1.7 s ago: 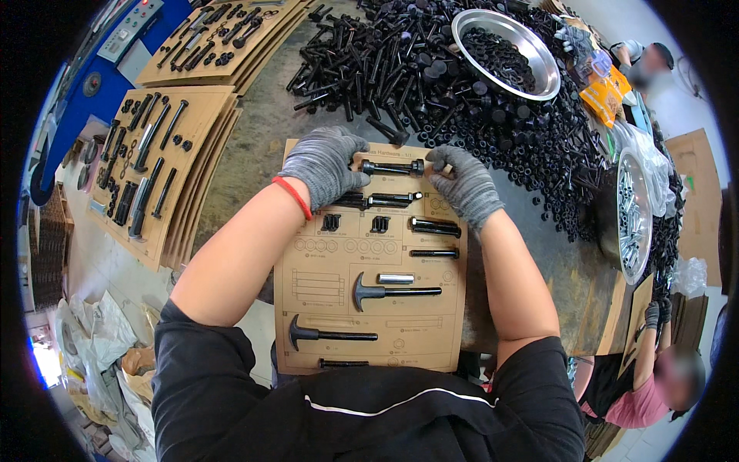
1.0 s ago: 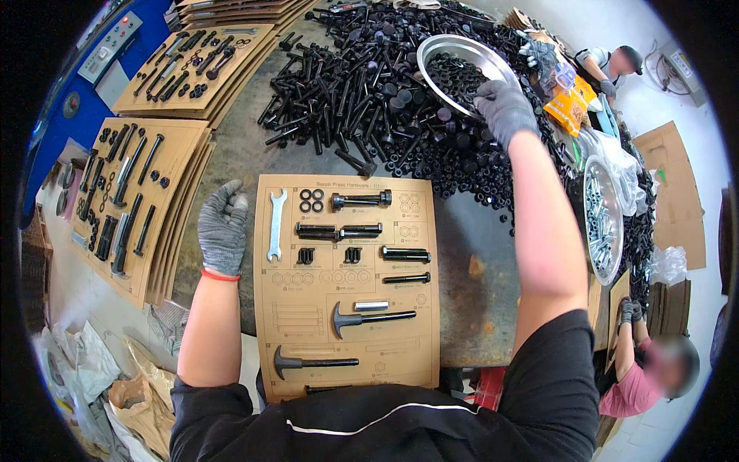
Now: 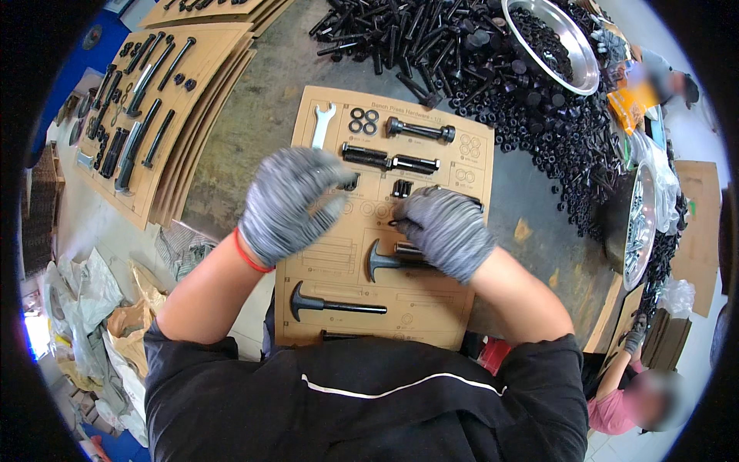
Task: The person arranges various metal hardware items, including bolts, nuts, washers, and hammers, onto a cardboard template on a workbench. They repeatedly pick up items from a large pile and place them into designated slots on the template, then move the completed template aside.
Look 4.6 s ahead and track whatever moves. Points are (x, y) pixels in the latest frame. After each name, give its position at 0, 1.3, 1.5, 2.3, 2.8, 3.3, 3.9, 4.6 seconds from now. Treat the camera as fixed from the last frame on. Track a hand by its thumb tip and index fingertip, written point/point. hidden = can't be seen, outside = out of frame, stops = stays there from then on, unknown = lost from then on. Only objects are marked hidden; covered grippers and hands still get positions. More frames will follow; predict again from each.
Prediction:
left hand: (331, 195)/(342, 170) (355, 228)/(364, 209) (356, 228)/(364, 209) (360, 237)/(372, 213) (365, 247)/(378, 212) (351, 132)/(350, 101) (396, 52)/(384, 50) (395, 34)/(401, 31)
right hand: (404, 221)/(407, 210) (389, 212)/(393, 203) (400, 228)/(402, 213) (393, 253)/(404, 213) (408, 248)/(421, 214) (454, 124)/(457, 108) (497, 74)/(495, 65) (524, 175)/(534, 162)

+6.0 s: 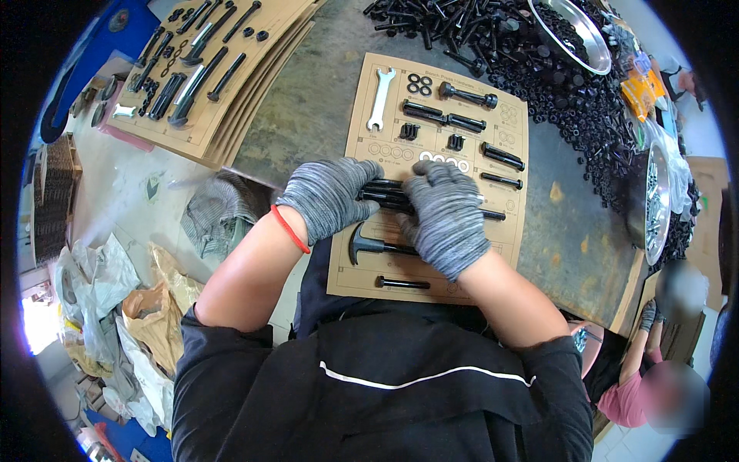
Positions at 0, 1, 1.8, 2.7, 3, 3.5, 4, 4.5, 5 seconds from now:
cardboard hardware template: (430, 185) (403, 182) (379, 171) (408, 183) (414, 191) (419, 180) (425, 184) (423, 181) (413, 182)
long black bolt: hidden (618, 160) (665, 188) hidden hidden hidden (469, 244) stops
left hand: (370, 206)/(368, 177) (317, 150)/(305, 131) (295, 146)/(288, 139) (316, 153)/(309, 141) (329, 153)/(318, 144) (342, 146)/(334, 135) (346, 147)/(337, 139) (337, 146)/(328, 130) (324, 140)/(316, 128)
right hand: (407, 211)/(414, 189) (602, 154)/(609, 156) (654, 188)/(654, 189) (643, 166)/(643, 168) (619, 160)/(618, 153) (410, 240)/(415, 230) (489, 254)/(488, 240) (507, 238)/(514, 220) (490, 229)/(504, 206)

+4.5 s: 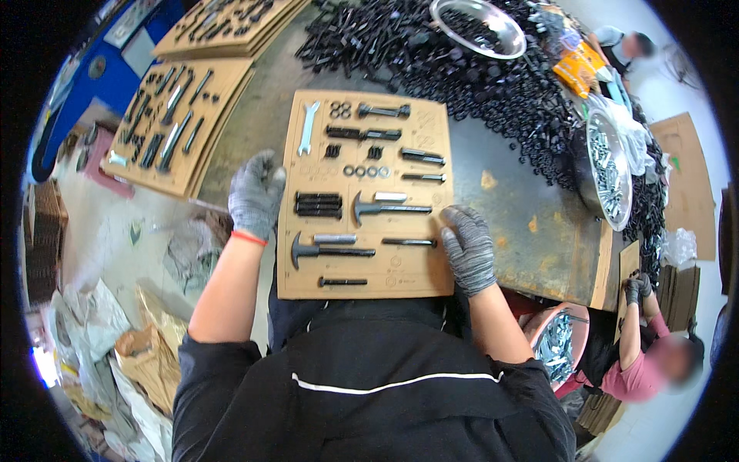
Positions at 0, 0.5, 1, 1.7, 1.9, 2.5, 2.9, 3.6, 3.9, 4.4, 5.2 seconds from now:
bunch of black nuts: hidden hidden hidden hidden hidden (470, 189) (465, 169) (403, 116) stops
bunch of black nuts: hidden hidden hidden hidden hidden (492, 198) (483, 196) (414, 117) stops
bunch of black nuts: hidden hidden hidden hidden hidden hidden hidden hidden hidden (481, 171) (461, 179)
bunch of black nuts: hidden hidden hidden hidden hidden hidden hidden hidden hidden (500, 190) (486, 201)
left hand: (283, 172)/(275, 160) (272, 169)/(266, 160) (262, 165)/(258, 161) (268, 110)/(265, 101) (449, 155)/(450, 143) (470, 198)/(465, 179) (458, 182)/(453, 168) (401, 125)/(398, 107) (436, 154)/(435, 127) (475, 179)/(471, 163) (458, 185)/(453, 177)
right hand: (446, 230)/(449, 212) (430, 225)/(440, 202) (430, 103)/(442, 95) (464, 188)/(473, 164) (505, 160)/(503, 145) (479, 200)/(481, 196) (472, 201)/(474, 195) (411, 130)/(408, 114) (496, 156)/(502, 147) (486, 195)/(492, 185) (481, 201)/(480, 194)

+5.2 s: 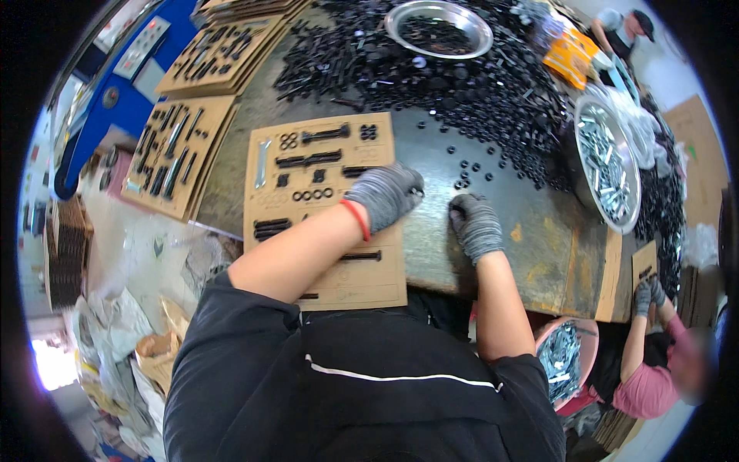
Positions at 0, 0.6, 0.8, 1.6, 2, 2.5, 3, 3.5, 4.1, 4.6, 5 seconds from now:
bunch of black nuts: (417, 192) (262, 202) stops
bunch of black nuts: (456, 211) (276, 198) stops
pair of black nuts: hidden hidden hidden (472, 185) (460, 171) (366, 151) (362, 157) stops
few black nuts: hidden hidden hidden hidden hidden hidden (480, 173) (465, 162) (421, 212) (403, 211) (358, 272)
left hand: (418, 197)/(414, 189) (271, 206)/(272, 196) (272, 207)/(273, 196) (244, 201)/(241, 195) (241, 201)/(238, 196) (245, 201)/(242, 196) (240, 203)/(238, 199) (239, 203)/(237, 198) (243, 197)/(240, 194) (246, 196)/(243, 192) (234, 255)/(234, 249)
right hand: (455, 211)/(454, 204) (294, 203)/(293, 194) (290, 207)/(289, 195) (470, 189)/(477, 183) (459, 174)/(464, 169) (377, 159)/(374, 150) (473, 176)/(479, 165) (462, 166)/(467, 150) (417, 216)/(416, 205) (399, 219)/(401, 208) (350, 282)/(351, 269)

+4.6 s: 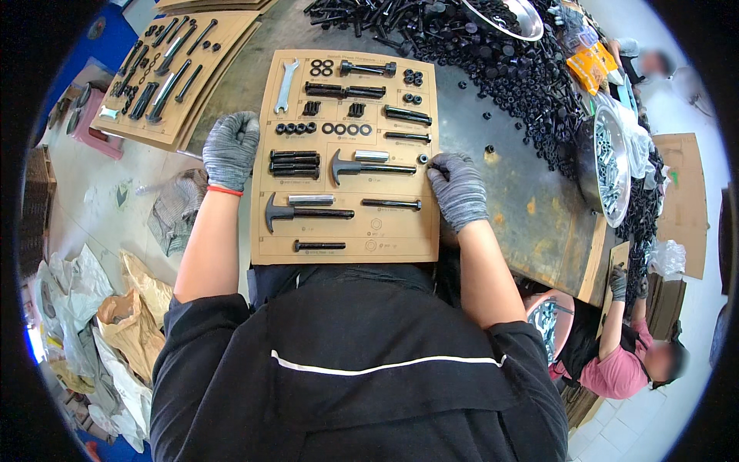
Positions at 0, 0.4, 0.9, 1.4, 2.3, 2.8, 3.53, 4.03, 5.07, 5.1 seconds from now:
cardboard hardware template: (349, 154) (346, 156) (343, 152) (327, 153) (332, 162) (325, 153) (329, 122) (198, 70) (161, 66) (161, 66)
few black nuts: (432, 165) (380, 223) (376, 236) (318, 232) (318, 232) (318, 232) (318, 232) hidden hidden hidden
left hand: (254, 123)/(250, 118) (244, 190)/(246, 182) (318, 266)/(331, 268) (254, 231)/(268, 234) (236, 240)/(245, 234) (231, 223)/(246, 205) (240, 209)/(250, 173) (125, 137)/(133, 119) (124, 140)/(113, 135) (132, 134)/(120, 125)
right hand: (431, 172)/(434, 161) (377, 233)/(380, 218) (374, 252)/(375, 236) (442, 106)/(453, 92) (461, 195)/(463, 198) (417, 84)/(416, 73) (450, 46)/(452, 48) outside (381, 84)/(391, 67) (417, 103)/(427, 88)

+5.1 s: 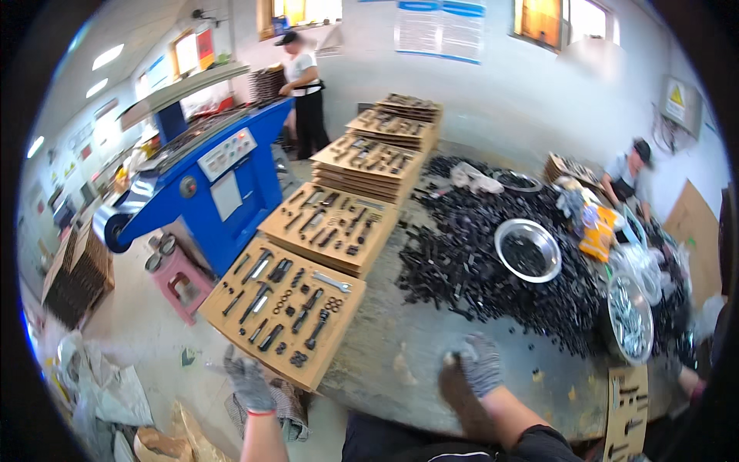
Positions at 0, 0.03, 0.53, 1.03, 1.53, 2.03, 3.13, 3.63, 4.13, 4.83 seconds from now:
cardboard hardware template: (627, 410) (627, 410) (637, 416) (635, 417) (596, 441) (521, 440) (466, 391) stops
black knob bolt: hidden hidden hidden hidden hidden hidden hidden (481, 268) (480, 334) (477, 336)
black knob bolt: hidden hidden hidden hidden hidden hidden (528, 305) (537, 340) (506, 335) (492, 334)
left hand: (249, 359)/(234, 346) (265, 362)/(248, 346) (525, 435)/(533, 416) (541, 387)/(541, 359) (506, 402)/(507, 372) (440, 460)/(441, 455) (474, 324)/(469, 313) (476, 279)/(476, 267) (471, 340)/(469, 328) (448, 345)/(444, 321)
right hand: (460, 350)/(465, 336) (484, 358)/(489, 345) outside outside/(607, 450) outside outside (517, 315)/(524, 304) (537, 349)/(540, 340) (509, 342)/(511, 332) (522, 305)/(524, 293)

